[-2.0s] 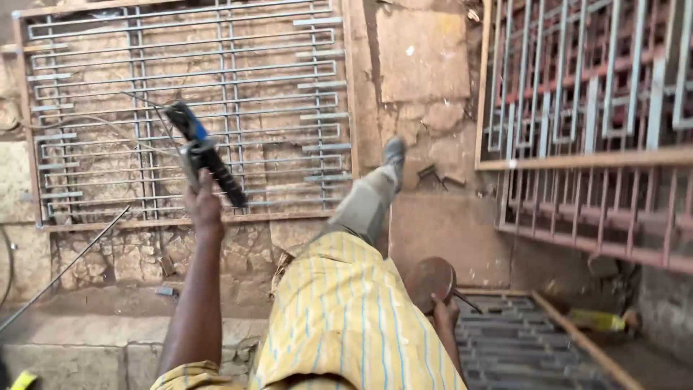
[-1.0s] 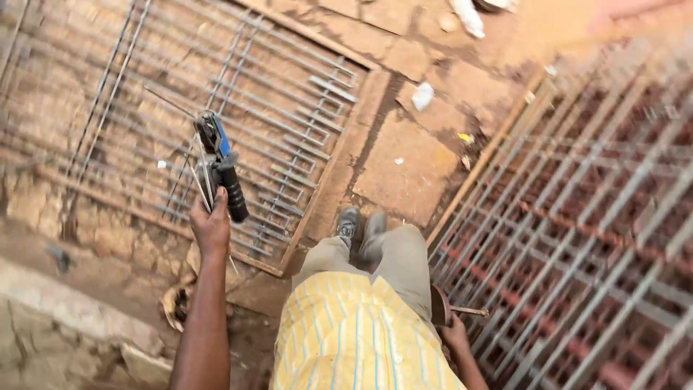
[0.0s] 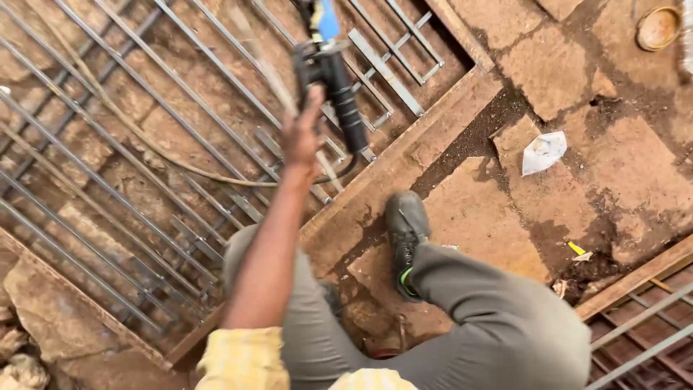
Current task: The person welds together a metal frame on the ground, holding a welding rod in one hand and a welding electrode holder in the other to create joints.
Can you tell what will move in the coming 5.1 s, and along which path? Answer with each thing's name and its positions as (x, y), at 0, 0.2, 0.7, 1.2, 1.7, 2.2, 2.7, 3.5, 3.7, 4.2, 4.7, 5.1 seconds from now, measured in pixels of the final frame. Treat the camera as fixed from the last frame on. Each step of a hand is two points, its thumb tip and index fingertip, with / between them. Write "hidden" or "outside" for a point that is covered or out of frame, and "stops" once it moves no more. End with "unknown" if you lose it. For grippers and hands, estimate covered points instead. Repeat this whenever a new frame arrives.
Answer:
black and blue electrode holder: (330, 65) (320, 80) (308, 61) (466, 42) (439, 73) (436, 56) (458, 52) (460, 54) (460, 51) (467, 48) stops
bunch of thin welding rods: (290, 108) (293, 134) (255, 166) (156, 143) (186, 249) (248, 213) hidden hidden hidden (246, 197) (276, 180) (289, 186)
left hand: (317, 92)/(319, 104) (311, 99)/(318, 116) (275, 155)/(311, 144) (127, 128)/(116, 92) (184, 233)/(194, 236) (246, 219)/(265, 221) (267, 214)/(280, 223) (278, 213)/(288, 223) (279, 212)/(288, 222) (249, 201)/(259, 205) (276, 179)/(282, 171) (312, 177)/(304, 174)
right hand: (482, 222)/(489, 207) (496, 194)/(503, 176) (333, 117)/(328, 54) (434, 86)/(442, 47) (428, 123)/(439, 83) (415, 107)/(433, 70) (430, 97)/(444, 77) (434, 95)/(448, 78) (432, 95)/(447, 76) (440, 90)/(456, 69) (442, 87)/(458, 65) (442, 89)/(461, 62)

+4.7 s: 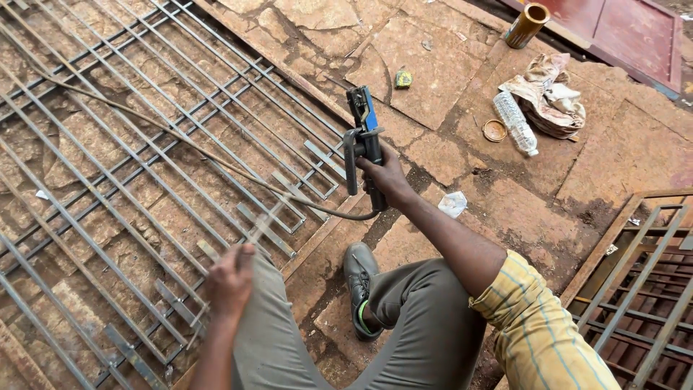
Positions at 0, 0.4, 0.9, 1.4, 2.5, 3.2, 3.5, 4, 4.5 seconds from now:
bunch of thin welding rods: (244, 255) (254, 265) stops
left hand: (246, 247)/(247, 253) (274, 250)/(266, 255) (274, 249)/(266, 253) (275, 248)/(265, 251) (273, 245)/(265, 247) stops

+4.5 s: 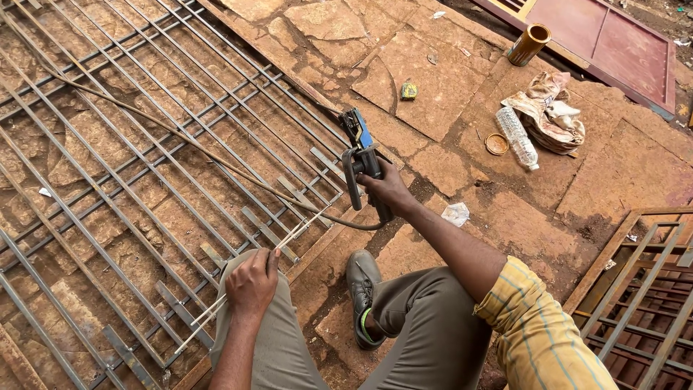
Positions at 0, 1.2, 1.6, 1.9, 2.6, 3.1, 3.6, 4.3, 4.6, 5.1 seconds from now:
right hand: (358, 178)/(365, 163) (356, 181)/(361, 163) (356, 182)/(365, 155) (356, 182)/(361, 164) (356, 182)/(363, 160) (356, 182)/(362, 162) (354, 183)/(361, 164) (356, 184)/(362, 166) (356, 185)/(361, 168) (359, 173)/(376, 149)

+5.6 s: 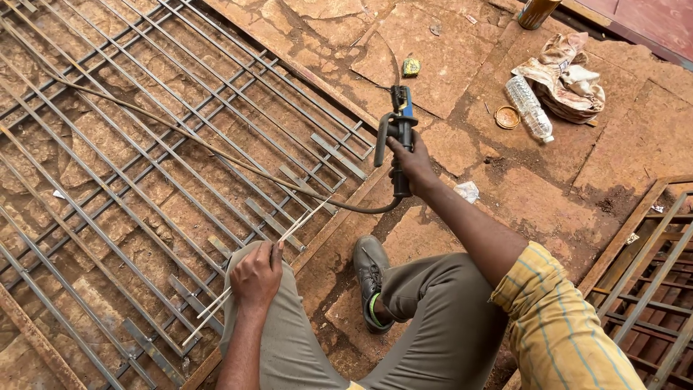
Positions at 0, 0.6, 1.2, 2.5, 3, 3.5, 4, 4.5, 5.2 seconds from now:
black and blue electrode holder: (401, 130) (402, 132) (393, 139) (374, 148) (376, 145) (378, 147) (421, 166) (451, 166) (498, 197)
bunch of thin welding rods: (260, 260) (258, 265) (260, 213) (274, 208) (277, 207) (276, 208) (283, 208) (274, 201) (303, 208)
left hand: (278, 245)/(269, 245) (279, 246)/(270, 250) (272, 196)/(267, 199) (279, 203)/(273, 203) (281, 204)/(275, 205) (283, 203)/(278, 205) (294, 200)/(287, 200) (294, 187)/(287, 190) (335, 188)/(334, 184)
right hand: (389, 142)/(400, 134) (392, 144)/(404, 133) (385, 155)/(395, 141) (371, 166)/(380, 147) (374, 164)/(387, 139) (375, 164)/(385, 145) (422, 180)/(425, 167) (444, 181)/(453, 167) (505, 198)/(492, 200)

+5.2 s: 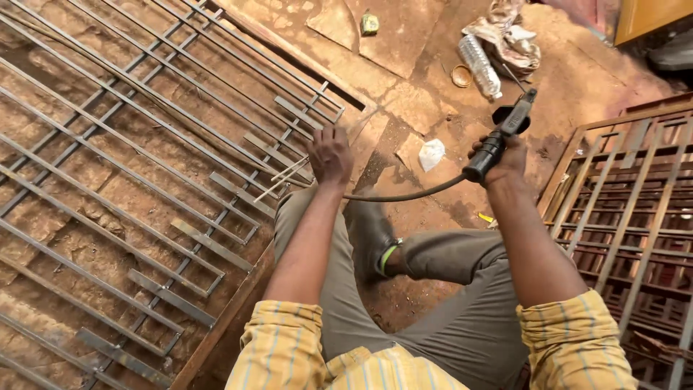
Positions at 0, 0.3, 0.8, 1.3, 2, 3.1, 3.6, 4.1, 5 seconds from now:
black and blue electrode holder: (501, 132) (455, 148) (411, 158) (397, 154) (389, 156) stops
bunch of thin welding rods: (309, 160) (301, 160) (303, 142) (325, 126) (305, 132) (292, 144) (291, 144) (286, 147) (287, 153)
left hand: (341, 135)/(340, 132) (327, 137)/(322, 138) (326, 135)/(294, 142) (339, 120)/(330, 119) (318, 125)/(303, 133) (299, 141)/(289, 145) (300, 139)/(286, 143) (295, 142)/(278, 145) (294, 150)/(289, 146)
right hand: (509, 133)/(496, 135) (465, 136)/(449, 140) (414, 141)/(405, 154) (398, 143)/(393, 152) (390, 147)/(384, 154) (400, 144)/(388, 155) stops

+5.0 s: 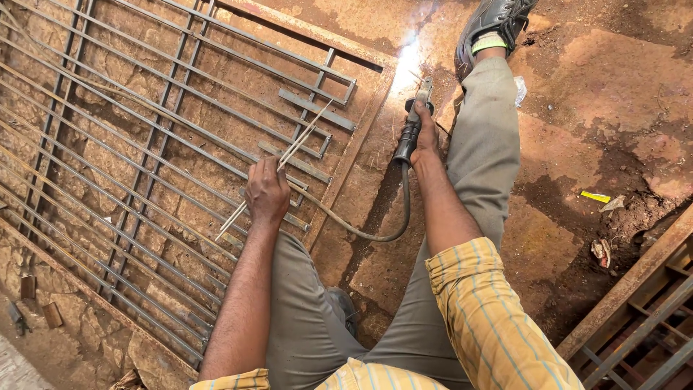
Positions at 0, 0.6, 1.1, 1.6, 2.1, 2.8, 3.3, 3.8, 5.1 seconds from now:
black and blue electrode holder: (416, 116) (418, 116) (417, 118) (419, 118) (418, 116) (420, 117) (420, 116) (423, 112) (393, 99)
bunch of thin welding rods: (275, 169) (277, 171) (276, 175) (279, 175) (278, 171) (281, 173) (282, 173) (283, 174) (285, 180)
left hand: (279, 165)/(277, 159) (281, 167)/(279, 162) (282, 167)/(279, 163) (286, 166)/(279, 172) (283, 165)/(278, 169) (287, 166)/(280, 171) (287, 168)/(280, 169) (290, 165)/(285, 166) (293, 160)/(291, 163)
right hand: (417, 104)/(409, 113) (417, 105)/(411, 114) (419, 106)/(409, 121) (417, 108)/(415, 115) (416, 106)/(413, 114) (415, 109)/(418, 109) (414, 110)/(420, 110) (415, 110)/(425, 106) (394, 145)/(411, 88)

